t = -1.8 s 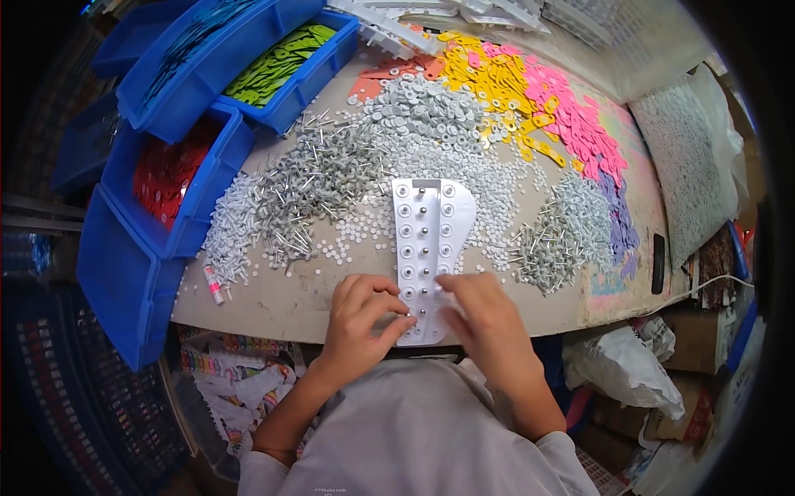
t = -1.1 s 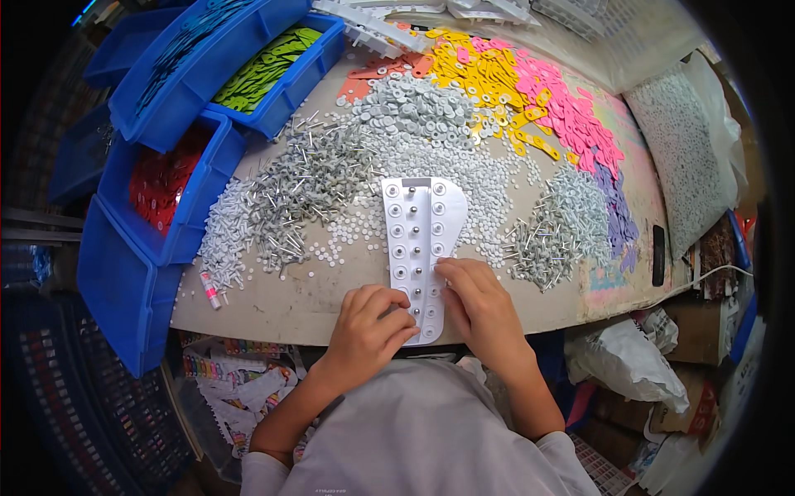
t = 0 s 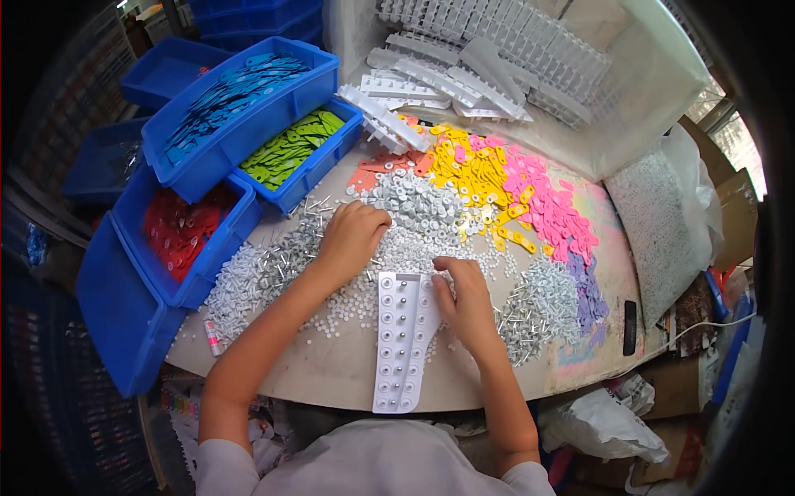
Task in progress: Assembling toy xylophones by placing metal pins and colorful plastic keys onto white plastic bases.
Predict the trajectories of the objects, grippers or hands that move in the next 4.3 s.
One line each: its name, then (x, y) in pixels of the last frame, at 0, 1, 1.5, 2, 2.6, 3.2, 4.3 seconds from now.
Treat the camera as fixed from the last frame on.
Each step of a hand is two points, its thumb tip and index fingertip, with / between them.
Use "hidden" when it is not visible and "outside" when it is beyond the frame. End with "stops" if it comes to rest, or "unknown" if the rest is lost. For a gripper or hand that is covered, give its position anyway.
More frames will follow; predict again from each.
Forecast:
left hand: (384, 229)/(385, 224) (391, 220)/(393, 219) (384, 248)/(383, 243) (395, 282)/(392, 275) (380, 244)/(381, 241) (387, 235)/(386, 230) (390, 305)/(385, 299)
right hand: (440, 280)/(440, 264) (457, 257)/(458, 251) (435, 283)/(439, 276) (433, 287)/(433, 281) (434, 290)/(434, 283) (465, 241)/(468, 239) (433, 300)/(433, 295)

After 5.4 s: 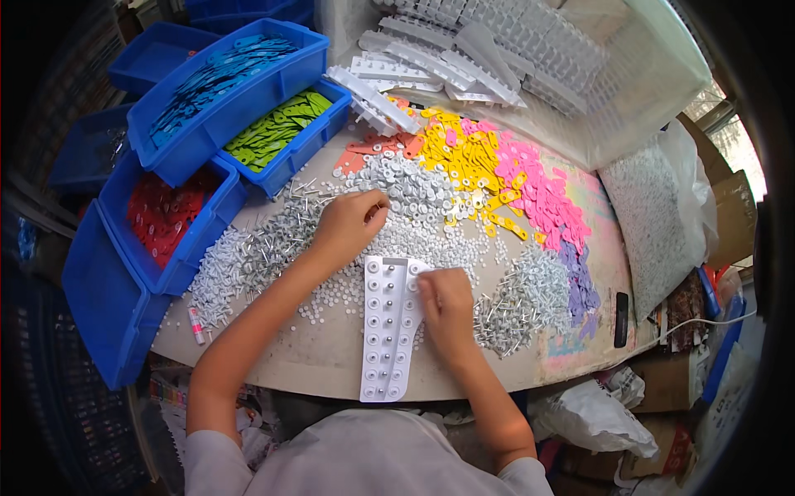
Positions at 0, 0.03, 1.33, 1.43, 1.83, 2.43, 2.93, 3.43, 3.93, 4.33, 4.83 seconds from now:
left hand: (385, 215)/(384, 211) (385, 220)/(384, 216) (377, 311)/(370, 304) (377, 310)/(370, 303) (378, 208)/(372, 204) (386, 285)/(385, 281) (378, 324)/(379, 317) (376, 326)/(372, 319) (370, 265)/(364, 260) (358, 196)/(359, 191) (366, 246)/(368, 236)
right hand: (421, 286)/(424, 279) (428, 277)/(432, 270) (414, 307)/(417, 299) (413, 307)/(416, 300) (417, 301)/(420, 296) (452, 235)/(455, 231) (415, 324)/(416, 320) (410, 326)/(412, 319) (408, 324)/(414, 321) (447, 296)/(451, 292) (441, 224)/(444, 219)

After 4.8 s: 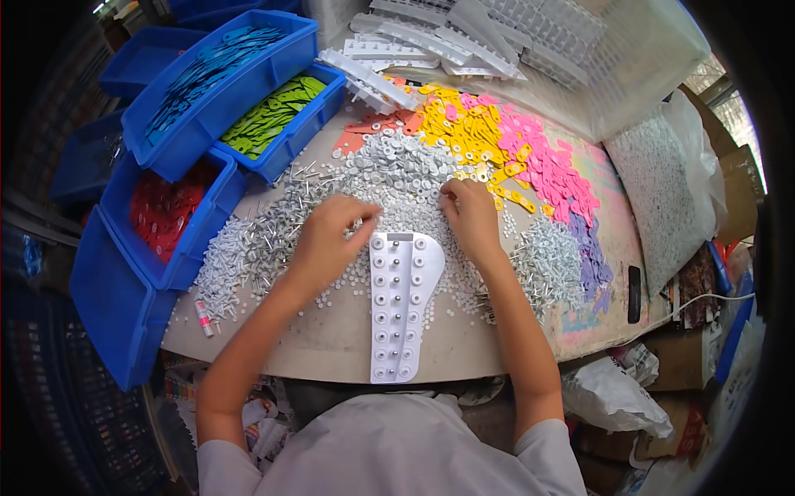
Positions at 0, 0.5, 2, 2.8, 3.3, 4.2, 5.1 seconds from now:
left hand: (371, 225)/(372, 214) (385, 326)/(387, 319) (342, 161)/(341, 154) (373, 351)/(371, 343) (373, 349)/(371, 342) (385, 337)/(381, 332) (385, 339)/(382, 334)
right hand: (447, 200)/(450, 194) (439, 277)/(442, 268) (442, 285)/(444, 280) (458, 206)/(462, 202) (459, 197)/(465, 193) (416, 337)/(417, 329) (415, 339)/(421, 333)

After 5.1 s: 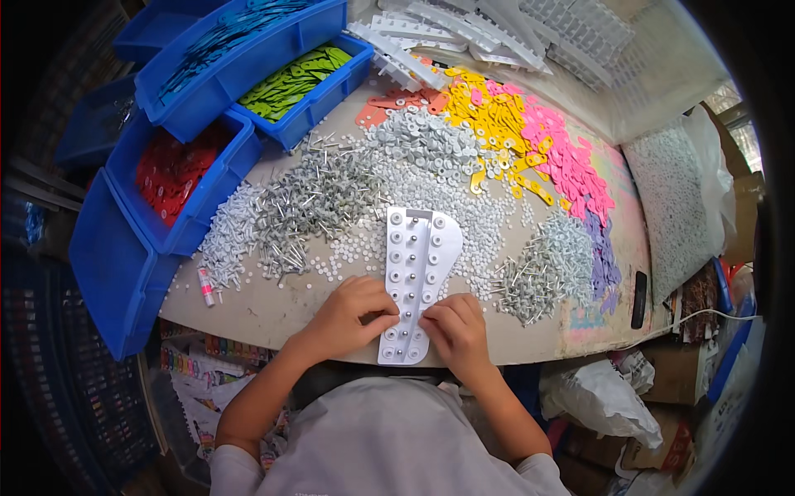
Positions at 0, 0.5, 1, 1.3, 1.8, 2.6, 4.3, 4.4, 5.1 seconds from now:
left hand: (393, 320)/(390, 315) (361, 207)/(358, 204) (372, 142)/(365, 137) (381, 164)/(382, 164) (375, 328)/(378, 319) (393, 338)/(394, 326) (384, 317)/(387, 308) (381, 327)/(384, 318) (389, 353)/(386, 345)
right hand: (423, 322)/(430, 316) (461, 295)/(462, 291) (459, 292)/(464, 285) (487, 205)/(489, 192) (473, 250)/(475, 243) (420, 339)/(422, 332) (491, 190)/(496, 185) (488, 198)/(493, 192) (416, 354)/(420, 346)

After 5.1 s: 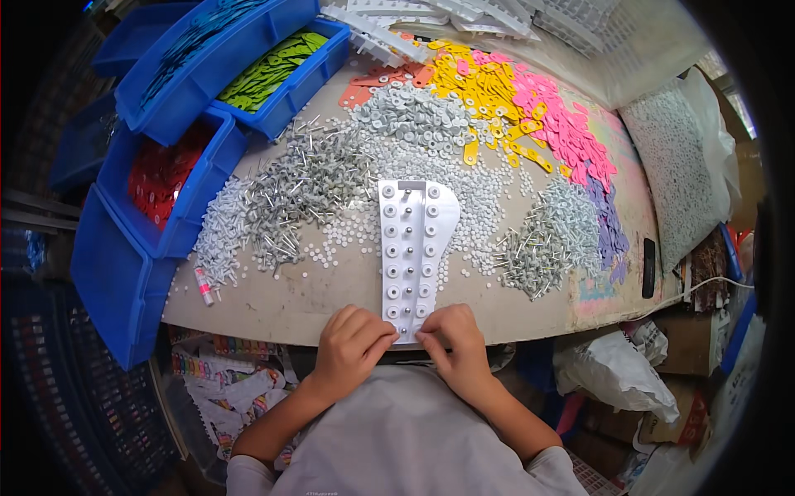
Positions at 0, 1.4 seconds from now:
left hand: (393, 337)/(389, 329) (330, 293)/(329, 291)
right hand: (421, 336)/(425, 327) (437, 347)/(425, 339)

